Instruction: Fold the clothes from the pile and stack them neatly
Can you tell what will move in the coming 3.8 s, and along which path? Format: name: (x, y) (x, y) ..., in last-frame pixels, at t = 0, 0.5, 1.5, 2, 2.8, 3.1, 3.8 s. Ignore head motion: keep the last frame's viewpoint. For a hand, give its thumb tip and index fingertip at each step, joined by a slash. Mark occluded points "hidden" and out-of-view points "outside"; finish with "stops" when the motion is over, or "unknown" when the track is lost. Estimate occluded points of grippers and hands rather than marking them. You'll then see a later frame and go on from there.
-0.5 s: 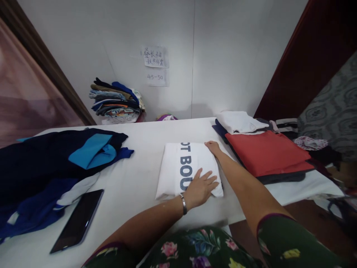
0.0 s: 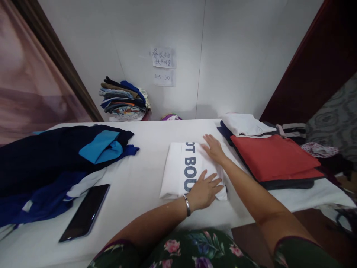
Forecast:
white sweatshirt with gray lettering: (193, 170) (193, 171) (195, 171) (194, 170) (196, 171) (193, 179) (263, 149)
left hand: (216, 195)/(224, 187) (216, 198)/(222, 186) (174, 166)/(169, 159) (188, 162)/(183, 155) (169, 162)/(172, 164) (171, 165)/(174, 167) (228, 139)/(228, 140)
right hand: (203, 145)/(204, 139) (214, 149)/(215, 147) (218, 165)/(222, 154) (202, 167)/(204, 158) (221, 162)/(215, 162) unknown

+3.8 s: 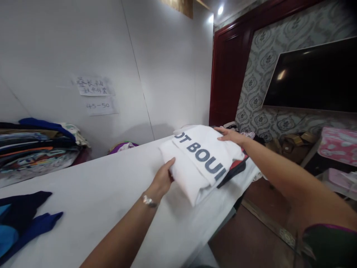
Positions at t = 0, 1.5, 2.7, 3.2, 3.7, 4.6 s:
white sweatshirt with gray lettering: (201, 158) (219, 152) (214, 157) hidden hidden hidden
left hand: (175, 158)/(177, 159) (205, 152)/(197, 152) (183, 178)/(181, 179) (117, 214)/(119, 215) outside outside
right hand: (217, 138)/(213, 129) (200, 144)/(202, 141) unknown

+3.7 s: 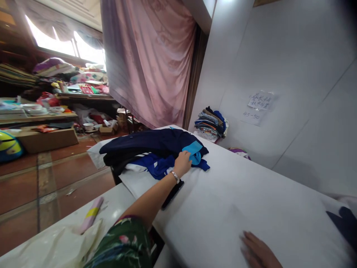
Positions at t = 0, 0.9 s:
left hand: (192, 162)/(193, 155) (198, 137)/(199, 141)
right hand: (246, 258)/(241, 240) (233, 234)/(227, 225)

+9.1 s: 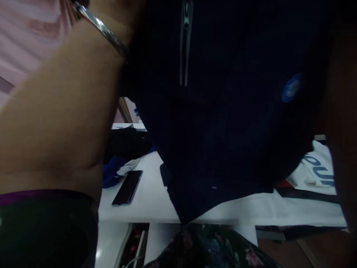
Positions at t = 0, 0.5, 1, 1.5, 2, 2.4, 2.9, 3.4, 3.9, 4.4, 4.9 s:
navy top with light blue trim: hidden hidden (205, 162) (200, 164) (199, 169) (221, 173) (223, 173) (219, 174) (221, 171) (203, 175) (201, 178)

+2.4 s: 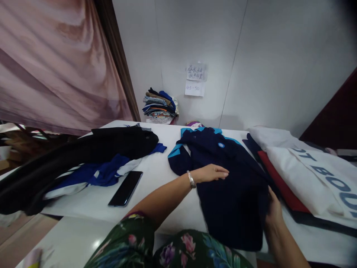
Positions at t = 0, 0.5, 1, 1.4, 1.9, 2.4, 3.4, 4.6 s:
navy top with light blue trim: (226, 185) (228, 185) (223, 184) (226, 182) (206, 184) (204, 188) (204, 185) (198, 183)
left hand: (224, 171)/(227, 169) (179, 159)/(176, 156) unknown
right hand: (264, 185)/(260, 183) (260, 182)/(254, 182) (255, 183)/(248, 183) (256, 185)/(251, 184) (258, 189)/(253, 187) (257, 194)/(261, 180) (270, 184)/(266, 175) (292, 138)/(290, 136)

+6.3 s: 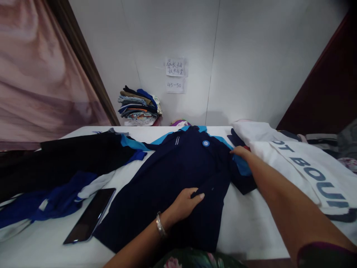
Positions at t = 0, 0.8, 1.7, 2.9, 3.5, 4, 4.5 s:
navy top with light blue trim: (176, 186) (165, 193) (162, 195) (163, 198) (169, 203) (170, 202) (163, 197)
left hand: (205, 195)/(200, 203) (150, 197)/(147, 195) (146, 199)/(145, 198) (168, 174)/(163, 174) (190, 175)/(185, 178) (184, 174)/(182, 179) unknown
right hand: (225, 146)/(225, 149) (194, 135)/(198, 132) (177, 130)/(175, 129) (191, 218)/(190, 221) (211, 214)/(208, 212) (203, 207)/(199, 195) (189, 221)/(183, 214)

